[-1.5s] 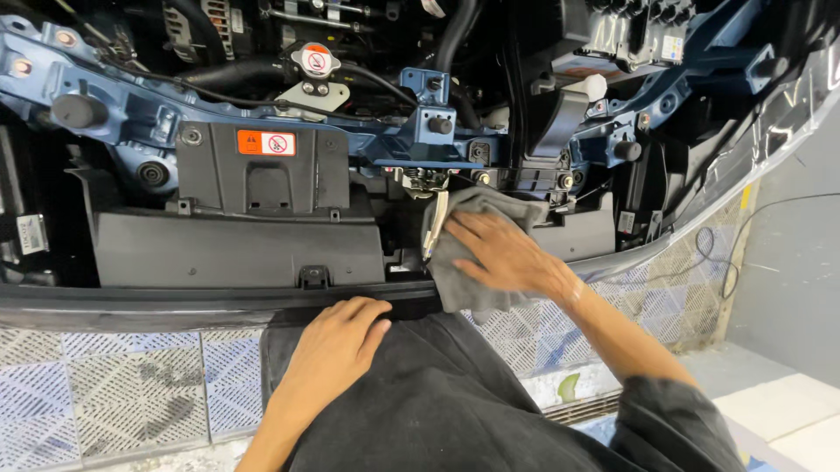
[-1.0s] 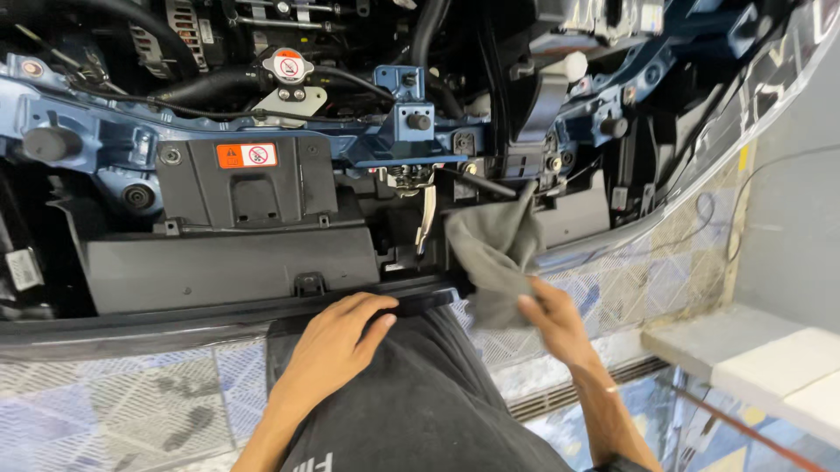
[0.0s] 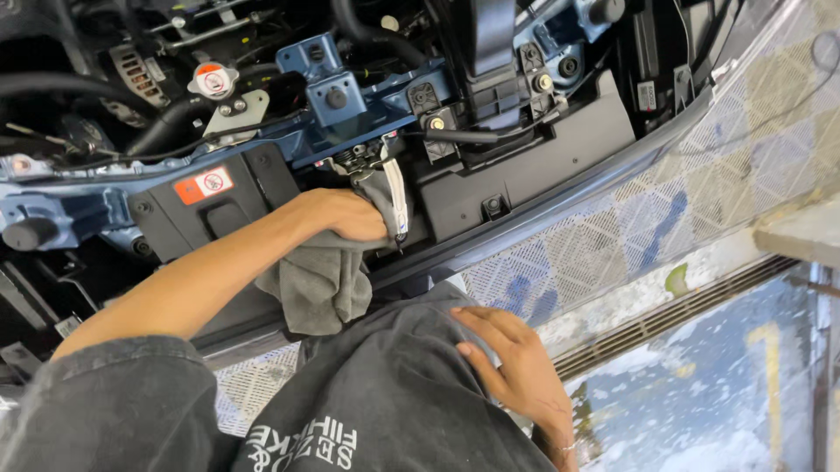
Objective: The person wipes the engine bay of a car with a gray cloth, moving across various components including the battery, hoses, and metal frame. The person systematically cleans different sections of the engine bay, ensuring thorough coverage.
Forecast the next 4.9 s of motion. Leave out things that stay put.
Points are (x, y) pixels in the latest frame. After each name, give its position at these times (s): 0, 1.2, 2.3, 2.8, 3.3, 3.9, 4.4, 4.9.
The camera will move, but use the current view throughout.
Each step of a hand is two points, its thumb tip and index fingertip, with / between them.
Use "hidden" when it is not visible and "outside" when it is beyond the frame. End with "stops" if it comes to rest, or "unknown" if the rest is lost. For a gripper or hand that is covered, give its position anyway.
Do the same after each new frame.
gray cloth: (328, 262) (343, 268) (333, 266) (337, 271) (331, 271) (327, 266) (318, 260) (291, 247)
left hand: (379, 225)/(375, 228) (363, 261)/(367, 251) (359, 283)/(345, 265) (387, 240)/(395, 231) (383, 249)/(386, 241) (354, 254)/(359, 254) (363, 253)/(366, 248) (260, 240)/(276, 217)
right hand: (459, 346)/(454, 312) (452, 306)/(449, 276) (414, 299)/(408, 267) (442, 300)/(440, 270) (445, 293)/(445, 263) (456, 289)/(455, 258) (454, 274)/(450, 243) (470, 268)/(469, 239)

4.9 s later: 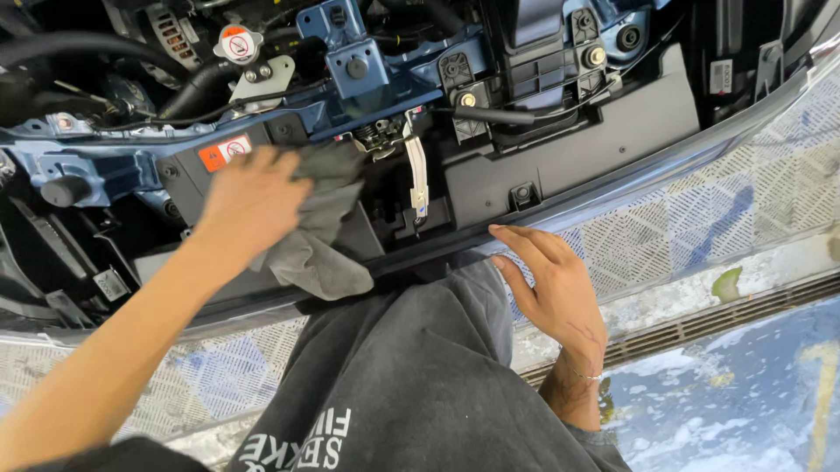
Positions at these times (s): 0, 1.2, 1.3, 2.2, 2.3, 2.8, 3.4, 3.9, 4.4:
gray cloth: (312, 220) (470, 212) (468, 216) (519, 212) (502, 215) (500, 208) (500, 392) (237, 312) (286, 215)
left hand: (282, 211)/(299, 189) (424, 379)/(441, 362) (419, 376)/(438, 359) (387, 352)/(405, 332) (384, 348)/(402, 329) (381, 346)/(396, 322) (413, 431)/(427, 358) (246, 372)/(225, 341) (373, 191)/(353, 175)
right hand: (495, 258)/(496, 227) (454, 266)/(468, 230) (465, 267)/(474, 239) (516, 240)/(510, 236) (515, 247)/(503, 243) (512, 222)/(511, 219) (581, 431)/(551, 389) (472, 299)/(461, 291) (476, 296)/(464, 292)

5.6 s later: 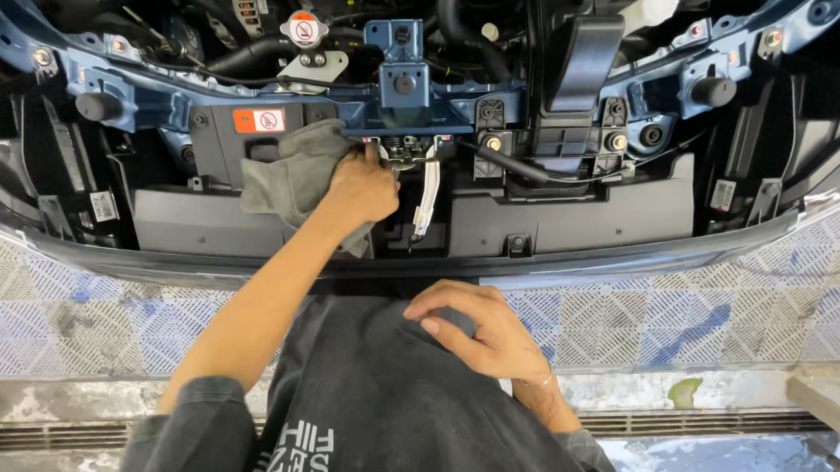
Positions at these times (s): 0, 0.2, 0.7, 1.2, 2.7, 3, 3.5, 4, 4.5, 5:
gray cloth: (304, 181) (302, 191) (319, 154) (311, 169) (298, 178) (304, 175) (393, 366) (519, 236) (520, 229) (527, 221)
left hand: (394, 193)/(382, 177) (378, 216)/(369, 177) (409, 198)/(440, 164) (375, 210)/(382, 167) (375, 181)/(373, 156) (398, 185)/(386, 165) (321, 396)/(365, 357) (518, 282)/(527, 250) (520, 258)/(536, 239) (515, 271)/(536, 256)
right hand: (435, 323)/(424, 312) (440, 315)/(428, 306) (430, 317)/(420, 307) (413, 322)/(402, 311) (365, 317)/(357, 301) (357, 318)/(348, 301) (425, 359)/(409, 305) (500, 178)/(520, 166) (487, 169)/(502, 156) (515, 144)/(528, 114)

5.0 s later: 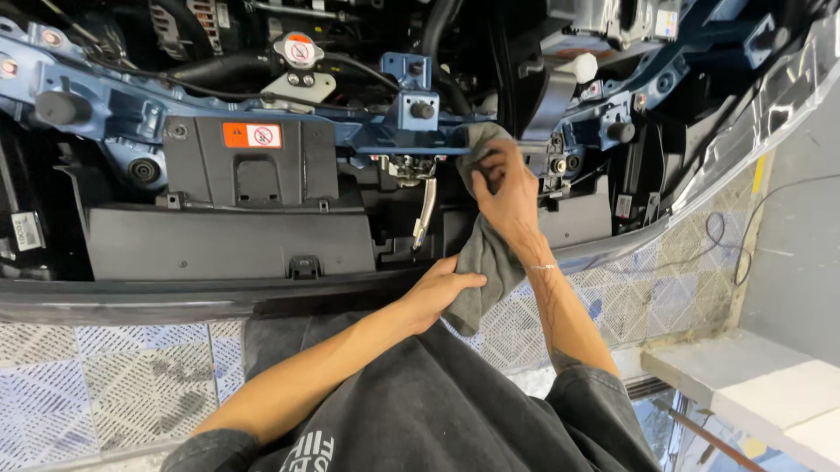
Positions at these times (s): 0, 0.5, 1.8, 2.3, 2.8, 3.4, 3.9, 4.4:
gray cloth: (488, 233) (480, 249) (482, 232) (474, 233) (461, 227) (527, 326) (426, 272) (337, 228)
left hand: (483, 276)/(493, 263) (478, 280)/(487, 268) (448, 302)/(456, 280) (426, 296)/(421, 300) (415, 285)/(414, 294) (497, 442)/(487, 427) (323, 287)/(344, 269) (317, 288)/(311, 263)
right hand: (475, 169)/(487, 145) (461, 191)/(460, 163) (421, 202)/(424, 172) (415, 203)/(423, 160) (414, 204)/(418, 199) (547, 280)/(549, 271) (495, 219)/(504, 225) (290, 213)/(300, 195)

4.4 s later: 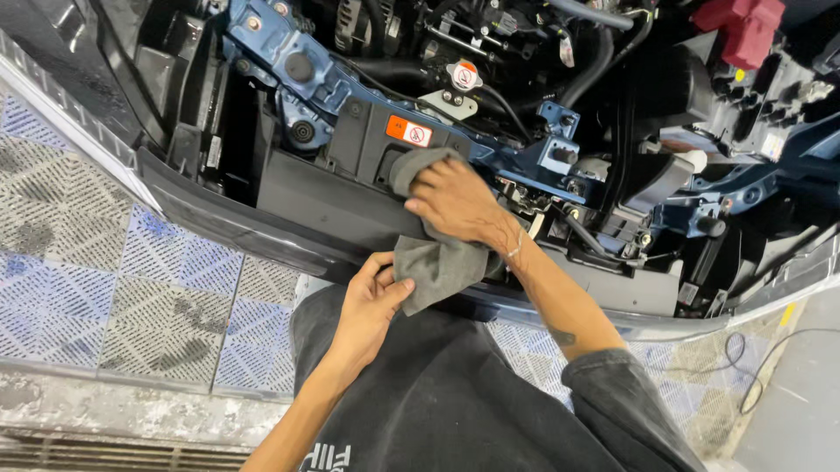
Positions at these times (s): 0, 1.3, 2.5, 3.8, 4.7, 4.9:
gray cloth: (440, 233) (440, 215) (424, 201) (416, 183) (414, 177) (415, 191)
left hand: (411, 280)/(410, 256) (418, 265)/(419, 245) (395, 246)/(397, 228) (370, 230)/(373, 215) (355, 234)/(358, 217) (354, 233)/(354, 214)
right hand: (401, 207)/(410, 194) (390, 161)/(389, 156) (353, 169)/(350, 162) (365, 162)/(348, 133) (370, 158)/(363, 132) (405, 153)/(392, 140)

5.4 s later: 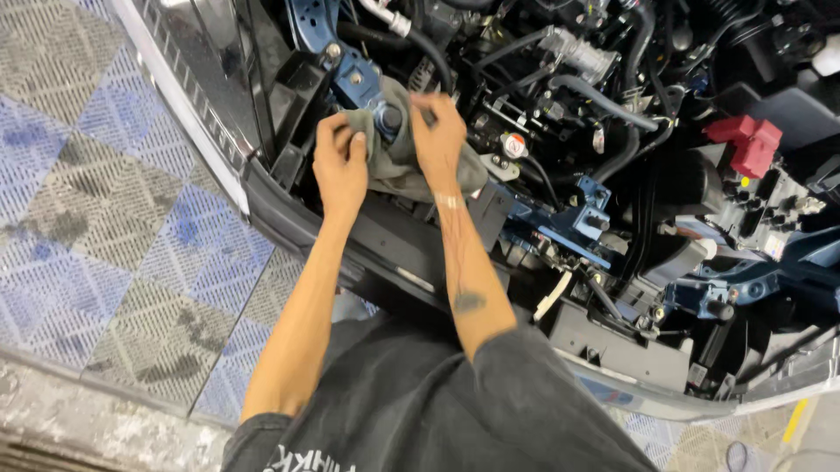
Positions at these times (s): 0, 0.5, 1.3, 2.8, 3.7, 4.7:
gray cloth: (409, 151) (405, 142) (471, 234) (444, 198) (465, 247) (445, 243)
left hand: (360, 133)/(350, 116) (373, 119)/(379, 101) (415, 226)/(424, 205) (431, 201)/(437, 159) (453, 251)/(456, 234) (428, 266)/(435, 234)
right hand: (406, 97)/(408, 88) (412, 110)/(417, 101) (494, 172)/(501, 164) (439, 220)/(471, 186) (463, 267)/(484, 259) (436, 268)/(462, 245)

